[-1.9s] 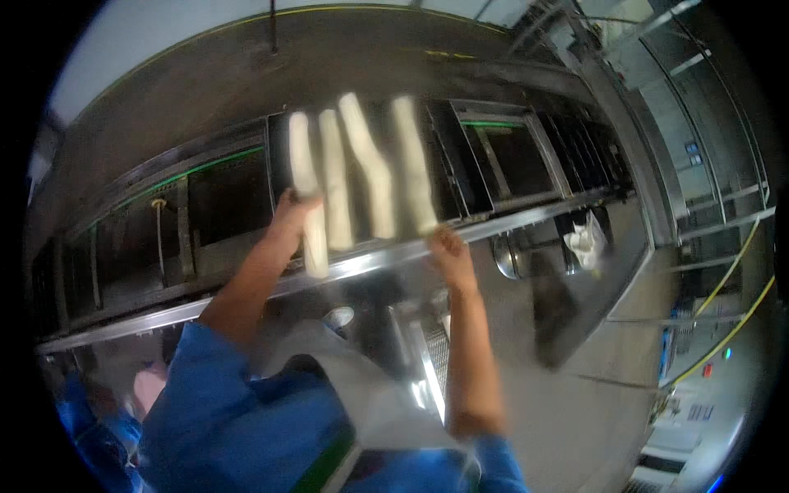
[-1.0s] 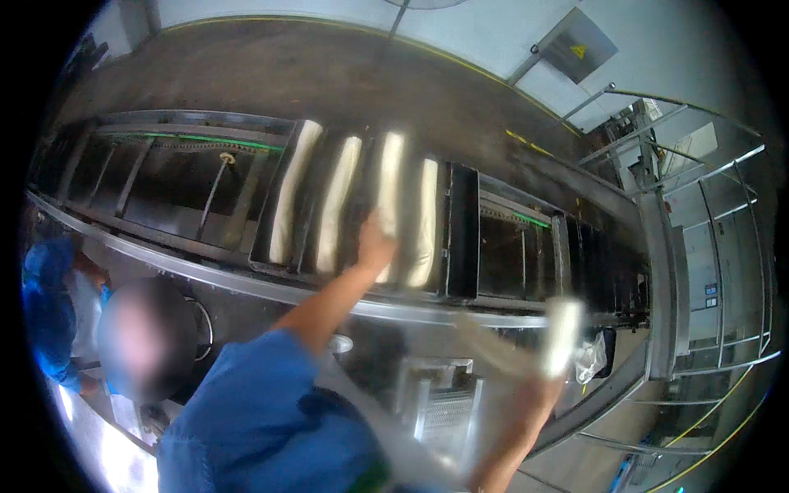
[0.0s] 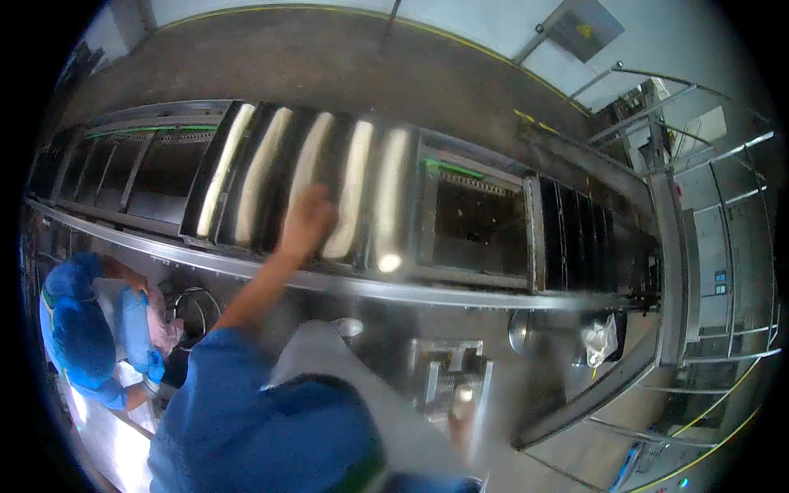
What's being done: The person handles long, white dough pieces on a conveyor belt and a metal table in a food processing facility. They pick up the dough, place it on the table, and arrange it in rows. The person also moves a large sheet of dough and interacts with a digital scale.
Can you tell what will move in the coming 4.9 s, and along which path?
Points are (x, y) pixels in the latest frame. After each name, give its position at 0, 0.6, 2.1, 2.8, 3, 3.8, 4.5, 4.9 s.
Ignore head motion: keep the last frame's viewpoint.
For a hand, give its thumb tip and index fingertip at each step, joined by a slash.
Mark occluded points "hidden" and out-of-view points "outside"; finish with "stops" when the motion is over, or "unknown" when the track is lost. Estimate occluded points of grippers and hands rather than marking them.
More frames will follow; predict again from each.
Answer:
long white dough log: (307, 173) (265, 170) hidden hidden hidden hidden hidden hidden
long white dough log: (391, 197) (408, 200) hidden hidden hidden hidden hidden hidden
long white dough log: (464, 402) (472, 392) (351, 487) outside outside outside outside outside
long white dough log: hidden hidden (460, 443) (460, 443) (460, 443) (460, 443) outside outside
left hand: (326, 209)/(324, 192) (333, 223)/(352, 193) outside/(411, 491) outside outside (466, 387)/(478, 390) outside outside/(374, 487)
right hand: (447, 413)/(468, 404) (464, 397)/(479, 395) outside outside outside outside outside outside

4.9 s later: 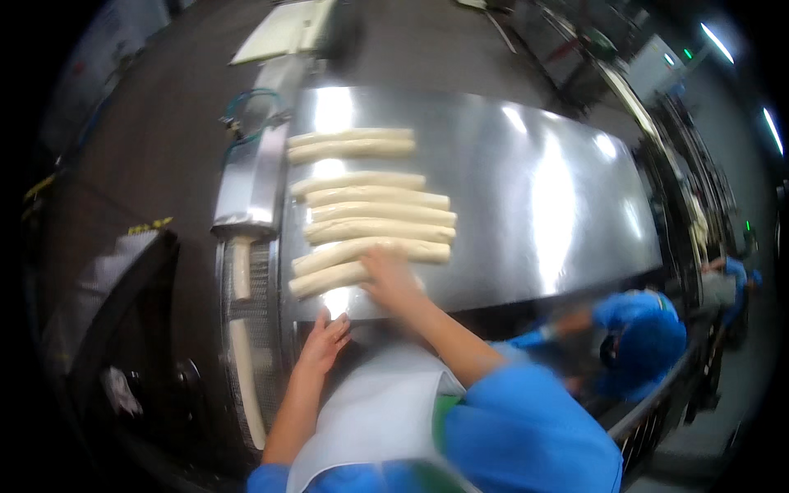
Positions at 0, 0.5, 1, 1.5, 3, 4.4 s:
long white dough log: (345, 275) (363, 262) (336, 223) hidden hidden hidden
long white dough log: (247, 382) (228, 431) (246, 449) (261, 421) (350, 226) (350, 226)
long white dough log: (242, 267) (242, 267) (242, 267) (249, 306) (343, 260) (328, 247)
long white dough log: hidden hidden hidden hidden (240, 404) (377, 268)
left hand: (338, 322)/(325, 309) (265, 407)/(246, 400) (271, 433)/(256, 430) (268, 398)/(260, 376) (242, 408)/(244, 400) (311, 328)/(303, 319)
right hand: (365, 280)/(364, 255) (395, 266)/(386, 245) (346, 228)/(342, 202) (270, 335)/(263, 316) (379, 245)/(374, 227) (442, 270)/(448, 241)

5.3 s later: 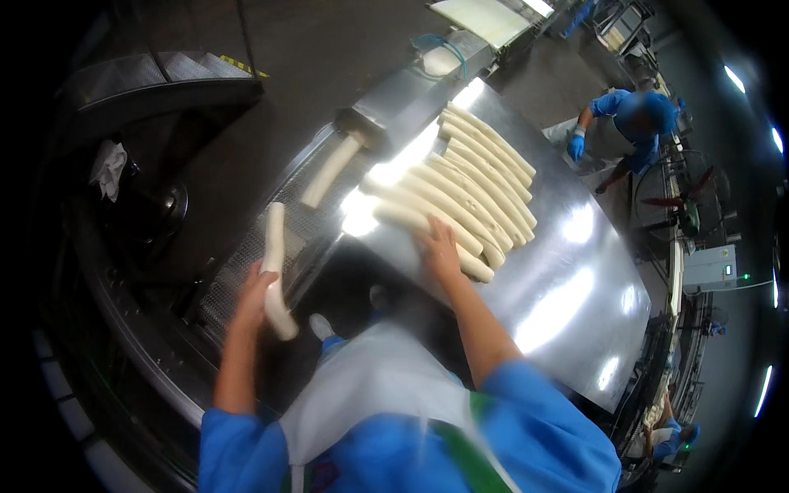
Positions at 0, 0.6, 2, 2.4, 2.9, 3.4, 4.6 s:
long white dough log: (274, 271) (430, 263) (423, 247) (425, 247) (415, 253) (415, 253) hidden
long white dough log: (330, 170) (330, 170) (424, 251) (420, 258) (424, 273) (424, 273) hidden
left hand: (275, 273)/(269, 259) (387, 246)/(369, 241) (408, 264)/(408, 263) (368, 239)/(353, 233) (478, 205)/(472, 188) (507, 177)/(509, 178) (368, 230)/(383, 209)
right hand: (426, 248)/(418, 232) (442, 283)/(444, 249) (434, 277)/(431, 240) (453, 280)/(447, 249) (503, 189)/(514, 168) (508, 163)/(519, 146) (422, 141)/(399, 140)

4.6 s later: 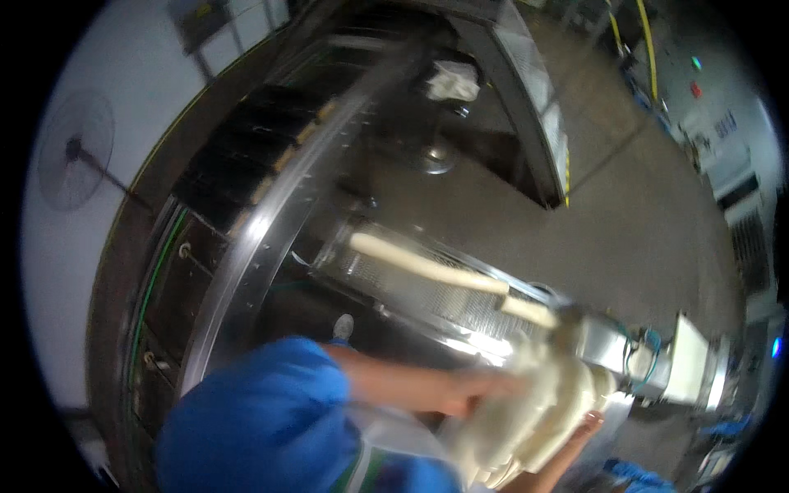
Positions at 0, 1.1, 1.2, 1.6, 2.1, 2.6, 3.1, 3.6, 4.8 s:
long white dough log: (425, 266) (397, 260) (382, 259) (283, 105) (331, 133) (586, 387) hidden hidden hidden
long white dough log: (542, 413) (199, 172) (199, 172) (199, 172) (207, 208) (170, 231) (172, 245) (179, 277) (146, 333)
long white dough log: hidden (179, 193) (179, 193) (179, 193) (179, 193) (179, 193) (179, 193) (150, 270) (135, 368)
long white dough log: hidden (189, 250) (178, 266) (196, 274) (133, 391) stops
short white dough piece: (528, 311) (528, 311) (528, 311) (528, 311) (528, 311) (528, 311) (454, 274) (374, 235) hidden
left hand: (521, 392)/(531, 392) (184, 243)/(174, 242) (178, 244)/(168, 246) (190, 263)/(183, 268) (219, 218)/(215, 212) (183, 224)/(183, 223) (193, 248)/(193, 251) (164, 302)/(156, 297) (160, 348)/(162, 348)
right hand: (595, 401)/(588, 382) (339, 249)/(342, 233) (329, 245)/(334, 231) (255, 124)/(264, 102) (312, 142)/(324, 122) (591, 386)/(606, 379) (422, 253)/(433, 229) (340, 217)/(343, 206) (458, 335)/(470, 317)

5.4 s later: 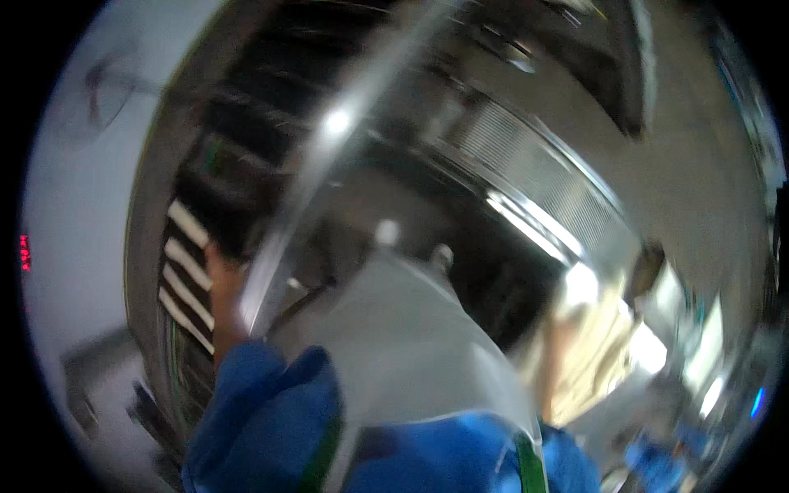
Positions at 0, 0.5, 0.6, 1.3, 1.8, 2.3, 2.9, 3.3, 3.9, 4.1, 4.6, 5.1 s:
long white dough log: hidden hidden hidden hidden (628, 335) (614, 355) (645, 399) (611, 386) stops
long white dough log: (197, 234) (193, 240) (187, 238) (189, 271) hidden hidden hidden hidden hidden hidden hidden hidden
long white dough log: (549, 345) (261, 242) (200, 236) (201, 253) hidden hidden hidden hidden hidden hidden hidden hidden
left hand: (214, 245)/(219, 240) (217, 241)/(214, 236) (210, 238)/(208, 233) (221, 261)/(219, 258) (218, 217)/(213, 212) (287, 133)/(285, 117) (409, 174)/(409, 159) (418, 192)/(423, 182) (412, 168)/(419, 162) (415, 171)/(423, 167) (400, 184)/(406, 179) (372, 202)/(378, 197)
right hand: (547, 309)/(560, 304) (277, 268)/(282, 230) (222, 256)/(211, 224) (425, 221)/(422, 214) (536, 275)/(540, 271) (595, 369)/(609, 371) (634, 418)/(636, 413) (591, 392)/(602, 395) (588, 316)/(600, 313) (581, 327)/(586, 325) (587, 343)/(590, 346) (536, 317)/(556, 308)

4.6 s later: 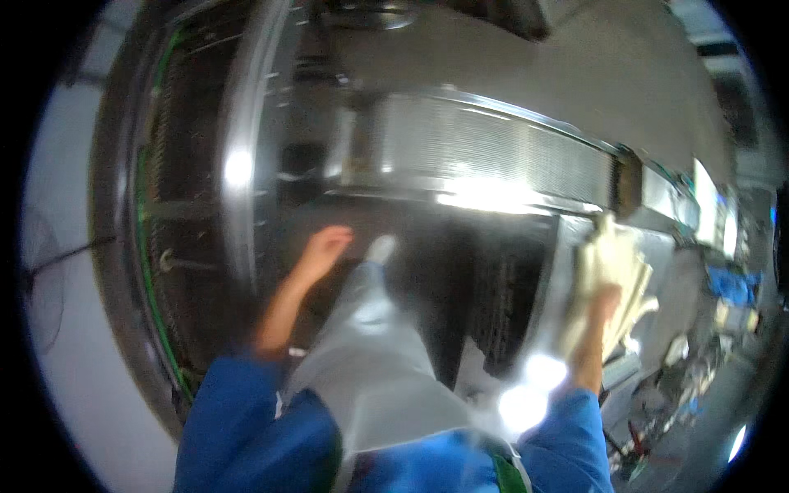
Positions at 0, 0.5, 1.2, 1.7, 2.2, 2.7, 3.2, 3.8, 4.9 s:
short white dough piece: hidden hidden hidden hidden (329, 125) hidden hidden (399, 245) (460, 278)
left hand: (344, 242)/(348, 232) (328, 266)/(330, 257) (331, 199)/(326, 188) (334, 173)/(328, 164) (335, 146)/(326, 141) (333, 138)/(328, 134) (309, 151)/(309, 147) (401, 242)/(405, 241) (354, 273)/(364, 257)
right hand: (602, 283)/(605, 283) (546, 297)/(563, 281) (571, 324)/(580, 314) (573, 326)/(584, 320) (570, 329)/(586, 324) (576, 334)/(591, 330) (549, 330)/(571, 320) (537, 319)/(564, 312) (498, 303)/(483, 291)

